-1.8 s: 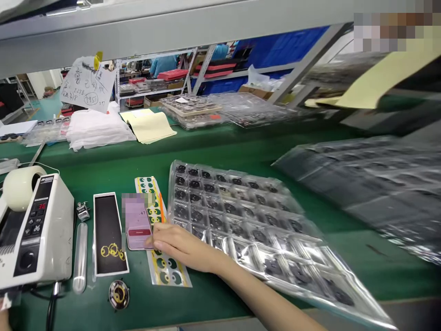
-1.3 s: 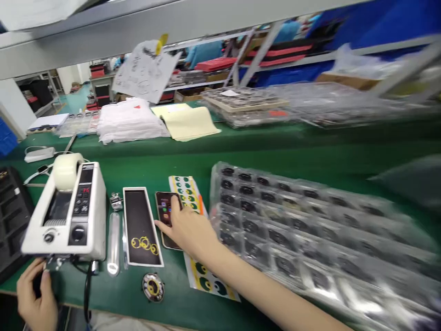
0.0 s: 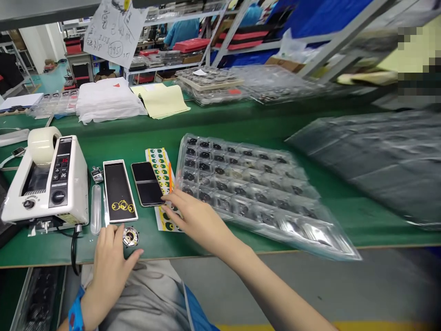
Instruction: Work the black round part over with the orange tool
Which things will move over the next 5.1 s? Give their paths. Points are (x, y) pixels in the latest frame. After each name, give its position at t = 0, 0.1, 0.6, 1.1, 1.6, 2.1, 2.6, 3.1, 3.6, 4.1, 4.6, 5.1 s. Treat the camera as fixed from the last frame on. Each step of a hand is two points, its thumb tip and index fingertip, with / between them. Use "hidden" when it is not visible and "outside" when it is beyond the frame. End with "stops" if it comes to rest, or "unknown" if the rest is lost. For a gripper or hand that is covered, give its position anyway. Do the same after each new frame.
black round watch case with yellow ring: (130, 237) (129, 237) (121, 238) (111, 227) (113, 218) (114, 224) (113, 221) (115, 222) (117, 223) (114, 224) (115, 226) (113, 232)
orange stick tool: (170, 176) (170, 176) (171, 187) (174, 168) (168, 223) (159, 252) (167, 241) (156, 242) (157, 241) (161, 247) (180, 242) (181, 255)
left hand: (132, 244)/(126, 226) (130, 242)/(127, 230) (122, 244)/(120, 227) (112, 231)/(107, 218) (109, 219)/(107, 213) (108, 226)/(108, 216) (109, 225)/(107, 210) (111, 224)/(109, 212) (115, 228)/(110, 214) (114, 222)/(111, 213) (123, 227)/(114, 220) (119, 227)/(112, 229)
right hand: (165, 205)/(160, 201) (167, 201)/(160, 198) (166, 177)/(166, 171) (171, 171)/(170, 176) (146, 223)/(140, 223) (139, 248)/(129, 250) (141, 235)/(137, 226) (133, 232)/(127, 223) (133, 232)/(130, 223) (140, 238)/(134, 230) (158, 234)/(151, 228) (164, 242)/(144, 242)

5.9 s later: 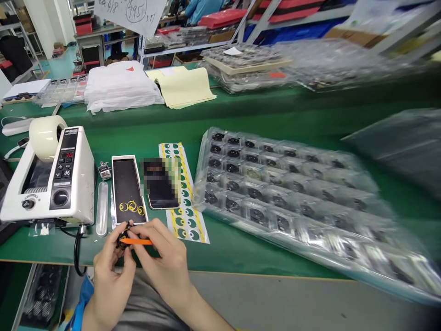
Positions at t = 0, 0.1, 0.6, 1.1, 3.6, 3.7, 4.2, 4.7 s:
black round watch case with yellow ring: (125, 237) (125, 235) (123, 237) (125, 240) hidden (143, 243) (131, 237) (131, 230)
orange stick tool: (146, 243) (147, 239) (147, 251) (145, 248) (218, 134) (199, 170) (139, 260) (171, 227)
right hand: (136, 231)/(128, 234) (137, 229)/(129, 235) (135, 230)/(126, 233) (137, 231)/(129, 236) (205, 139)/(200, 151) (188, 165)/(183, 180) (153, 246)/(140, 251) (144, 227)/(139, 228)

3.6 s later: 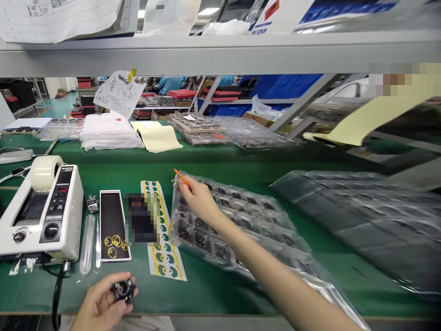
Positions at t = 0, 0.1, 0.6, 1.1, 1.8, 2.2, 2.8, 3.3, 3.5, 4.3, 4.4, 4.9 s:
black round watch case with yellow ring: hidden (126, 280) (115, 273) (115, 265) (111, 268) (112, 270) (112, 271) (110, 268) stops
orange stick tool: (185, 181) (172, 210) (121, 302) (150, 261) (149, 264) (141, 262) (137, 268) (132, 277) (134, 269) outside outside (122, 305)
black round back cover: hidden hidden hidden (129, 261) (123, 260) (119, 262) (120, 260) (119, 259) (116, 260) (107, 267) (107, 267) (108, 264)
right hand: (176, 184)/(174, 193) (164, 205)/(161, 218) (135, 285)/(123, 291) (127, 261)/(122, 262) (126, 263)/(126, 275) (117, 267)/(118, 276) (117, 264)/(118, 275) (118, 264)/(116, 272) (116, 262)/(116, 261) (127, 294)/(119, 293) (123, 301)/(114, 304) (116, 268)/(111, 268)

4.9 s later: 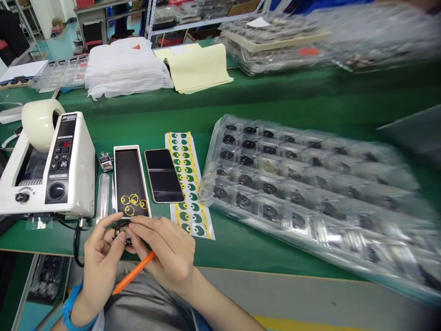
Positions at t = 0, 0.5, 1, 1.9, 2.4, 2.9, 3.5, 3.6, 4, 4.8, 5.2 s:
black round watch case with yellow ring: (123, 231) (122, 236) (122, 231) (122, 248) (125, 240) (130, 241) (140, 243) (140, 243) (135, 247) stops
orange stick tool: (141, 267) (140, 274) (140, 269) (161, 280) (164, 259) (157, 240) (182, 262) (181, 263) (159, 238) (157, 237) (154, 237)
black round back cover: (123, 225) (123, 232) (123, 227) (122, 245) (125, 239) (130, 240) (138, 242) (139, 242) (134, 247) stops
piece of clear tape: hidden hidden hidden hidden hidden (37, 224) (22, 233) (36, 245) (76, 251) (141, 261) (140, 255)
left hand: (128, 229)/(125, 217) (124, 237)/(128, 222) (124, 232)/(125, 223) (133, 245)/(123, 252) (133, 236)/(132, 247) (119, 240)/(135, 228) (33, 232)/(42, 243) (32, 234)/(41, 245) (93, 253)/(91, 280) (132, 247)/(125, 270) (129, 248)/(122, 271)
right hand: (133, 230)/(127, 229) (134, 235)/(127, 234) (134, 233)/(130, 233) (136, 250)/(143, 268) (139, 239)/(147, 263) (133, 238)/(139, 258) (144, 249)/(152, 264) (145, 248)/(151, 264) (151, 250)/(143, 256) (153, 247)/(145, 255) (149, 248)/(143, 255)

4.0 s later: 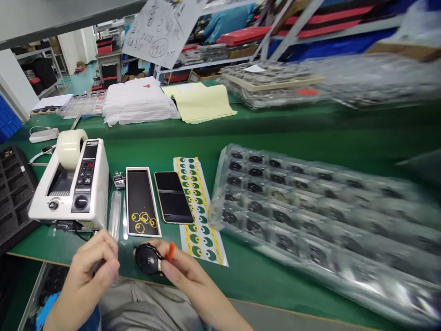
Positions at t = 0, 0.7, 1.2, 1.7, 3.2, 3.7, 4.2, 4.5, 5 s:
black round watch case with yellow ring: (148, 259) (151, 262) (149, 262) (149, 263) hidden (159, 147) stops
orange stick tool: (170, 252) (169, 251) (166, 251) (167, 253) hidden (196, 153) (256, 282) (207, 289) (187, 281)
black round back cover: (147, 259) (150, 263) (148, 262) (149, 264) hidden (159, 146) stops
piece of clear tape: (95, 254) (153, 272) (152, 267) (151, 276) hidden hidden hidden hidden hidden
black round watch case with yellow ring: hidden hidden hidden hidden hidden hidden (108, 303) (135, 246) (136, 242)
left hand: (113, 254)/(108, 282) (145, 258)/(137, 280) (142, 259)/(135, 281) (141, 260)/(137, 283) (9, 261)/(30, 249) outside (128, 283)/(119, 285) (128, 235)/(134, 225) (126, 234)/(135, 223)

